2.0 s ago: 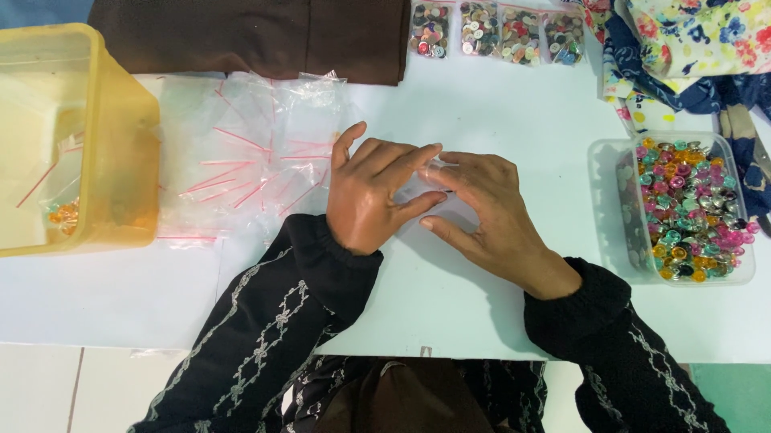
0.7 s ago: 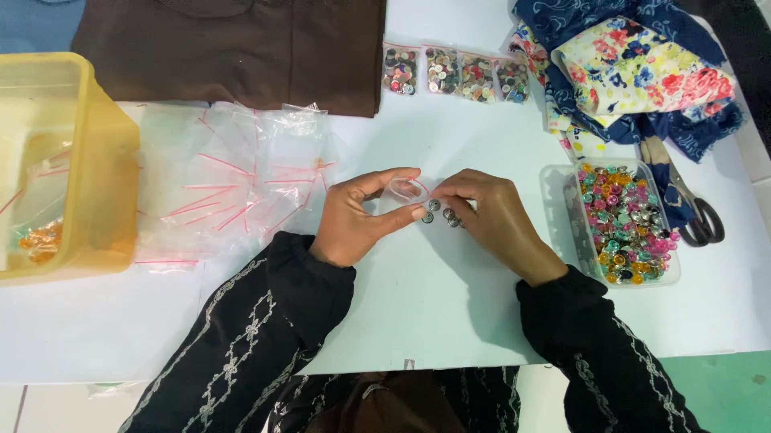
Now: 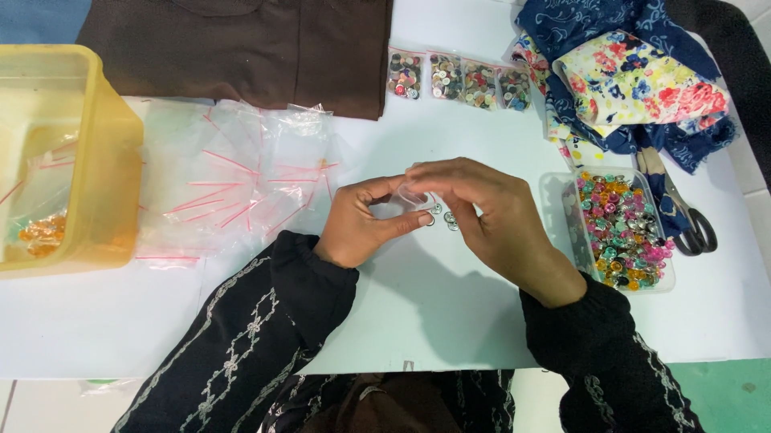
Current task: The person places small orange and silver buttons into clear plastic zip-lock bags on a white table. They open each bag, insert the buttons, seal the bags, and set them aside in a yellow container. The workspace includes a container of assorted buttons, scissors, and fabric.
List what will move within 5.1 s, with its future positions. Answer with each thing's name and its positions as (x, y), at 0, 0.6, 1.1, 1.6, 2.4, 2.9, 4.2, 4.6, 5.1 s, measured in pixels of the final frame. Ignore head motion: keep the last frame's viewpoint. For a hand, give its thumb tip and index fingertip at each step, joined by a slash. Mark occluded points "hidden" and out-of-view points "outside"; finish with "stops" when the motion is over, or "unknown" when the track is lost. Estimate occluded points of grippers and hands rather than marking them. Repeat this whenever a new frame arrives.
silver button: (449, 218) hidden hidden hidden hidden hidden hidden (421, 182) hidden
left hand: (434, 221)/(425, 183) (424, 212)/(415, 176) (422, 211)/(413, 176) (432, 218)/(424, 183) (425, 214)/(417, 179) stops
right hand: (437, 185)/(406, 185) (444, 235)/(426, 225) (444, 211)/(434, 206) (426, 189)/(413, 178) (456, 238)/(440, 228) (446, 212)/(436, 211) (450, 209)/(442, 206) (433, 177)/(423, 172) (467, 230)/(461, 230)

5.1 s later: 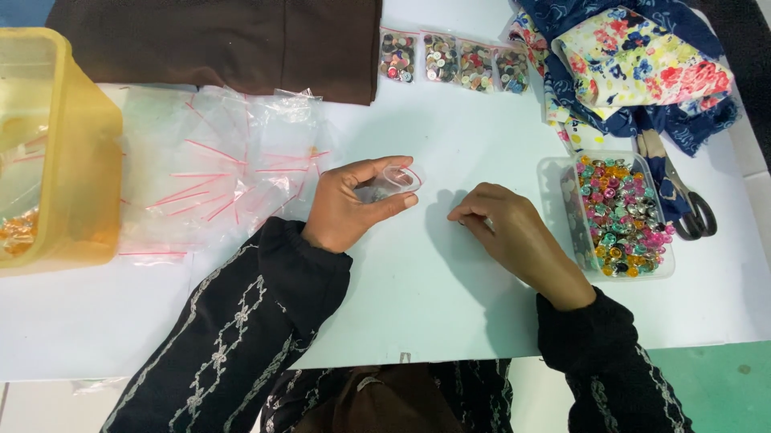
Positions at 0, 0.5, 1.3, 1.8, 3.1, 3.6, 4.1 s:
small clear zip-lock bag: (393, 183) (395, 185) (394, 182) (432, 164) (421, 180) (422, 177) (427, 160)
left hand: (417, 201)/(408, 166) (416, 203)/(409, 167) (391, 152)/(413, 145) (428, 177)/(423, 160) (422, 169)/(420, 162) (412, 157)/(416, 151) (437, 198)/(424, 137)
right hand: (465, 220)/(458, 220) (457, 197)/(448, 199) (408, 195)/(406, 176) (439, 162)/(437, 158) (435, 168)/(427, 170) (442, 162)/(432, 162) (446, 160)/(434, 147)

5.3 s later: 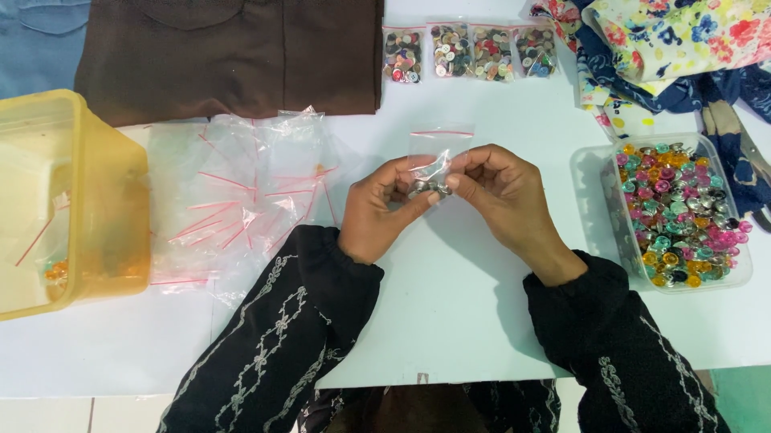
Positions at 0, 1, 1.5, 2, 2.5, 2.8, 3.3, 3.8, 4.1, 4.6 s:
small clear zip-lock bag: (436, 165) (433, 184) (434, 195) (434, 199) (432, 199) (432, 198) (429, 172) (429, 192) stops
left hand: (440, 199)/(429, 160) (428, 184)/(426, 175) (437, 192)/(433, 178) (435, 192)/(434, 182) (432, 188)/(435, 180) (429, 185)/(436, 177) (449, 210)/(431, 152) (432, 183)/(437, 173) stops
right hand: (444, 182)/(449, 167) (436, 187)/(439, 175) (438, 192)/(441, 182) (440, 191)/(442, 187) (444, 188)/(442, 186) (444, 188)/(445, 185) (443, 183)/(433, 165) (446, 176)/(447, 173) stops

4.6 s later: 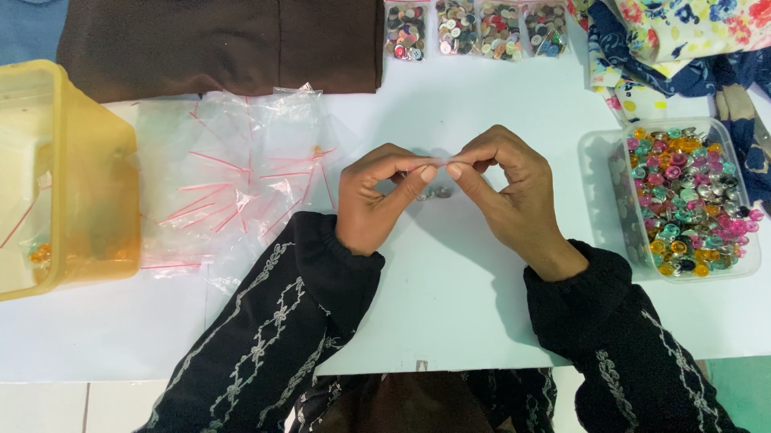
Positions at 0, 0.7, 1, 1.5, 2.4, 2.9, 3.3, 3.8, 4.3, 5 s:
small clear zip-lock bag: (437, 178) (426, 138) (420, 143) (416, 146) (420, 157) (415, 145) (416, 164) (204, 193) outside (38, 194)
left hand: (436, 171)/(439, 162) (405, 149)/(400, 120) (394, 148)/(392, 113) (400, 149)/(378, 100) (405, 148)/(388, 103) (404, 158)/(390, 110) (418, 181)/(402, 147) (190, 232)/(148, 190) outside unknown
right hand: (448, 164)/(450, 163) (464, 147)/(466, 147) (452, 158)/(454, 161) (444, 167)/(443, 180) (441, 179)/(448, 195) (460, 156)/(459, 158) (453, 149)/(451, 147) (220, 154)/(226, 154) outside (215, 265)/(170, 227)

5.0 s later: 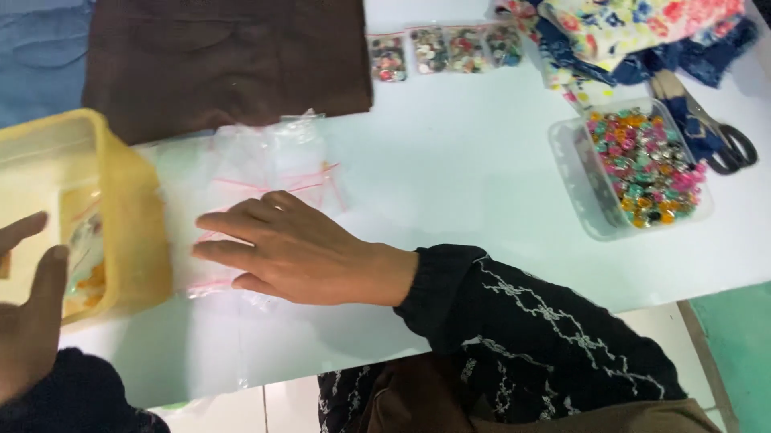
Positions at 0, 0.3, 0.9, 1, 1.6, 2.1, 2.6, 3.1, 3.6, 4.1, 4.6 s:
silver button: hidden hidden hidden hidden hidden hidden hidden hidden hidden (500, 143) (413, 172)
right hand: (242, 280)/(202, 249) (422, 217)/(406, 187) (695, 135)/(681, 105) (690, 138)/(673, 109) (640, 142)/(641, 114) (628, 144)/(628, 125) (638, 135)/(625, 127) (646, 124)/(635, 116) (654, 113)/(646, 108) (550, 155)/(533, 152) (442, 175)/(428, 159)

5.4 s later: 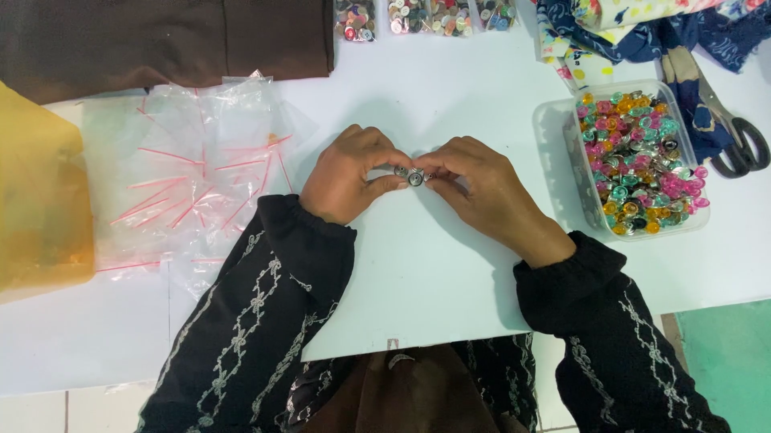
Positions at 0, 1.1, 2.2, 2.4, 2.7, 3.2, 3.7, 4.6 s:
right hand: (429, 182)/(419, 168) (429, 177)/(422, 174) (434, 168)/(424, 161) stops

